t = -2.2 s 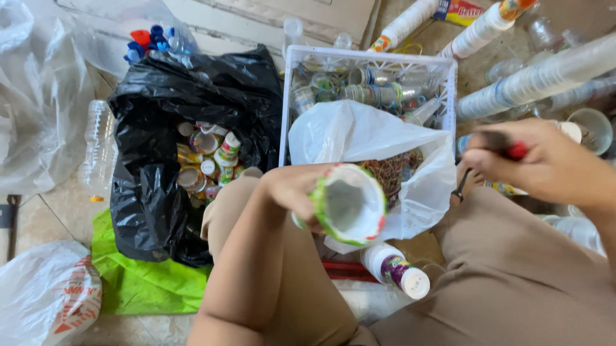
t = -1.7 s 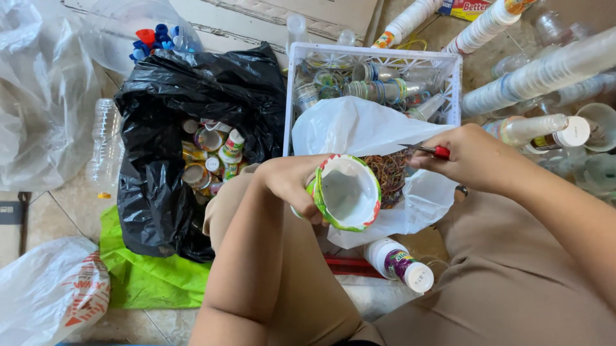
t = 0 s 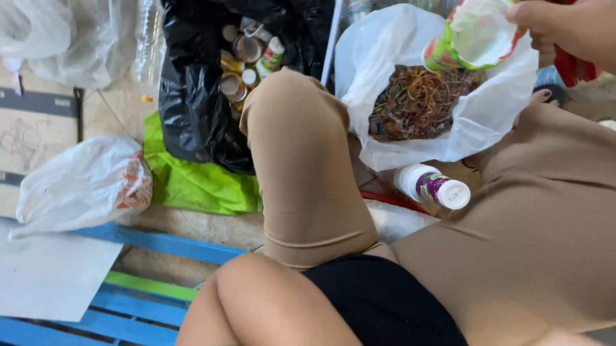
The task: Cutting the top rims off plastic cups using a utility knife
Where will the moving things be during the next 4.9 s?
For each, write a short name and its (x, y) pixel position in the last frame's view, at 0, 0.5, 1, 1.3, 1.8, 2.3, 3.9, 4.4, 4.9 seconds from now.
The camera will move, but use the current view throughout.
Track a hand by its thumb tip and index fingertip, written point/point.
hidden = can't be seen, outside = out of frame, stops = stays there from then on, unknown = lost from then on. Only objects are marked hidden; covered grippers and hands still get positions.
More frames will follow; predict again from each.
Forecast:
green and red printed plastic cup: (472, 37) (470, 20) (497, 23) (459, 29) (445, 22) (438, 30) (457, 82) (463, 84) (458, 79)
red utility knife: (570, 56) outside (549, 9) (541, 16) (525, 26) (508, 43) outside outside outside
right hand: (518, 7)/(525, 25) (509, 6)/outside (539, 4)/outside (497, 15)/(500, 12) (483, 8)/(484, 12) (474, 17)/(471, 20) unknown

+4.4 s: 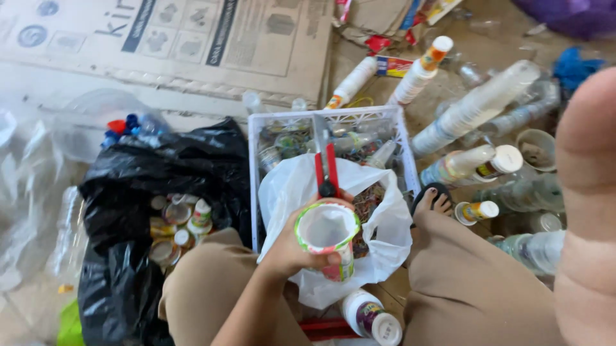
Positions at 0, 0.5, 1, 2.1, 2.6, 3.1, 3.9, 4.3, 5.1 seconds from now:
green and red printed plastic cup: (328, 235) (325, 230) (326, 232) (313, 231) (296, 192) (253, 185) (245, 185) (258, 186) (267, 195)
red utility knife: (326, 173) (321, 171) (318, 170) (345, 187) (342, 187) (347, 204) (348, 225) stops
left hand: (338, 270)/(348, 212) (335, 258)/(341, 210) (339, 267)/(340, 210) (326, 248)/(294, 211) (286, 197)/(310, 185) (261, 208)/(263, 172) (258, 199)/(239, 165) (269, 198)/(246, 173) (277, 202)/(253, 186)

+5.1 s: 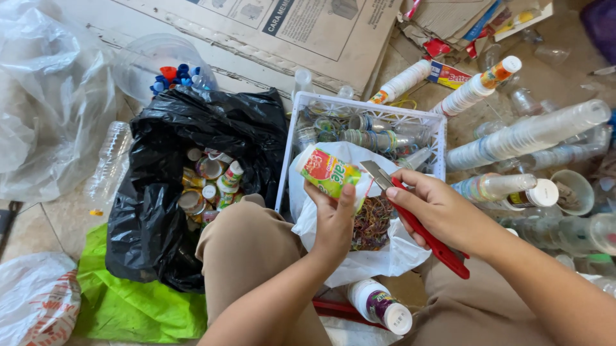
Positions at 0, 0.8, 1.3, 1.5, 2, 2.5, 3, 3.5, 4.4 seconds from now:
green and red printed plastic cup: (334, 177) (328, 170) (330, 166) (330, 164) (332, 163) (346, 163) (358, 166) (343, 162) (356, 169)
red utility knife: (416, 221) (423, 220) (425, 217) (426, 217) (425, 214) (413, 183) (415, 183) (404, 193) (406, 170)
left hand: (347, 186)/(318, 165) (344, 182)/(309, 161) (345, 175)/(310, 158) (346, 175)/(311, 157) (339, 170)/(309, 154) (344, 167)/(339, 152) (362, 172)/(355, 160) (358, 165)/(322, 155) (352, 160)/(354, 163)
right hand: (400, 195)/(387, 197) (402, 195)/(392, 203) (405, 193)/(395, 200) (405, 193)/(395, 199) (407, 188)/(397, 194) (389, 200)/(390, 170) (393, 193)/(407, 196) (389, 203)/(407, 206) (391, 181)/(391, 175)

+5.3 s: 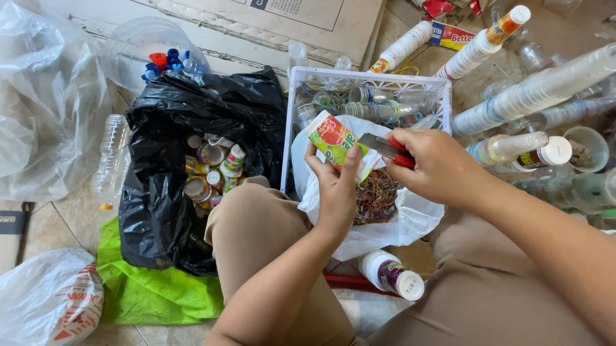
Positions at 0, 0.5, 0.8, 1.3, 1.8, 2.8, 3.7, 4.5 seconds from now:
green and red printed plastic cup: (341, 145) (344, 150) (346, 144) (378, 157) (375, 156) (356, 152) (346, 156) (344, 159)
red utility knife: (397, 153) (413, 157) (436, 155) (429, 164) (432, 167) (414, 180) (415, 180) (403, 150)
left hand: (351, 153)/(318, 141) (366, 154)/(310, 147) (354, 149)/(326, 140) (371, 159)/(373, 146) (366, 155)/(373, 145) (330, 141)/(355, 143) (362, 158)/(337, 146) (365, 163)/(321, 156)
right hand: (390, 163)/(391, 156) (394, 159)/(391, 167) (409, 152)/(418, 167) (408, 184)/(409, 164) (414, 187)/(421, 183) (401, 148)/(390, 148) (393, 144)/(396, 170) (394, 142)/(414, 181)

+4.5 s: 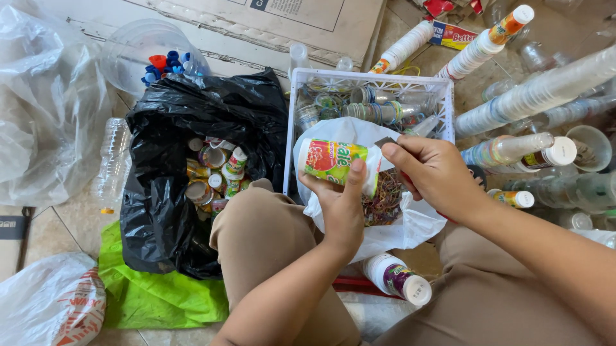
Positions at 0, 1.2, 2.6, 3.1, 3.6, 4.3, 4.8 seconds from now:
green and red printed plastic cup: (339, 163) (317, 153) (331, 154) (342, 161) (350, 160) stops
red utility knife: (397, 154) (439, 157) (428, 168) (438, 198) (432, 225) (442, 223) (450, 222)
left hand: (359, 167)/(315, 160) (312, 143)/(314, 141) (332, 144)/(334, 145) (343, 154)/(340, 146) (350, 155)/(352, 141) (365, 158)/(347, 141) (362, 156)/(338, 138)
right hand: (388, 147)/(409, 185) (427, 175)/(435, 181) (423, 187)/(444, 186) (421, 163)/(406, 171) (409, 182)/(391, 190) (417, 181)/(394, 187) (418, 181)/(404, 188)

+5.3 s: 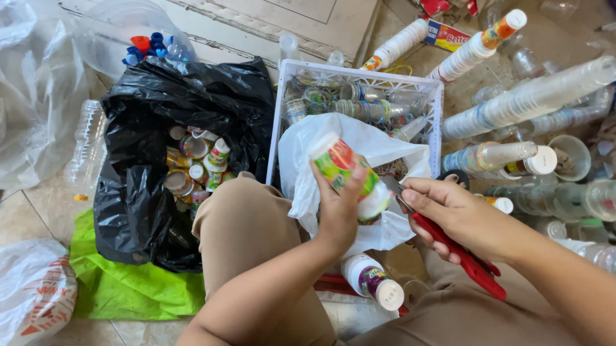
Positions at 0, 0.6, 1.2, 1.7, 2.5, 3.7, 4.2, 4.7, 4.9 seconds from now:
green and red printed plastic cup: (349, 176) (369, 178) (364, 171) (346, 168) (351, 174) (494, 173) (362, 165) (344, 154) (368, 176)
red utility knife: (447, 242) (423, 195) (432, 202) (430, 239) (434, 239) outside (512, 154) (447, 178) (458, 193)
left hand: (353, 171)/(326, 148) (362, 166)/(377, 164) (355, 162)/(368, 159) (340, 160)/(342, 145) (347, 168)/(336, 150) (502, 141)/(512, 151) (367, 135)/(379, 141) (335, 143)/(352, 136) (352, 149)/(378, 157)
right hand: (408, 193)/(411, 213) (400, 209)/(399, 198) (403, 209)/(403, 185) (409, 193)/(396, 206) (412, 193)/(399, 207) (611, 244)/outside (497, 176)/(492, 159) (441, 144)/(426, 115) (450, 161)/(431, 142)

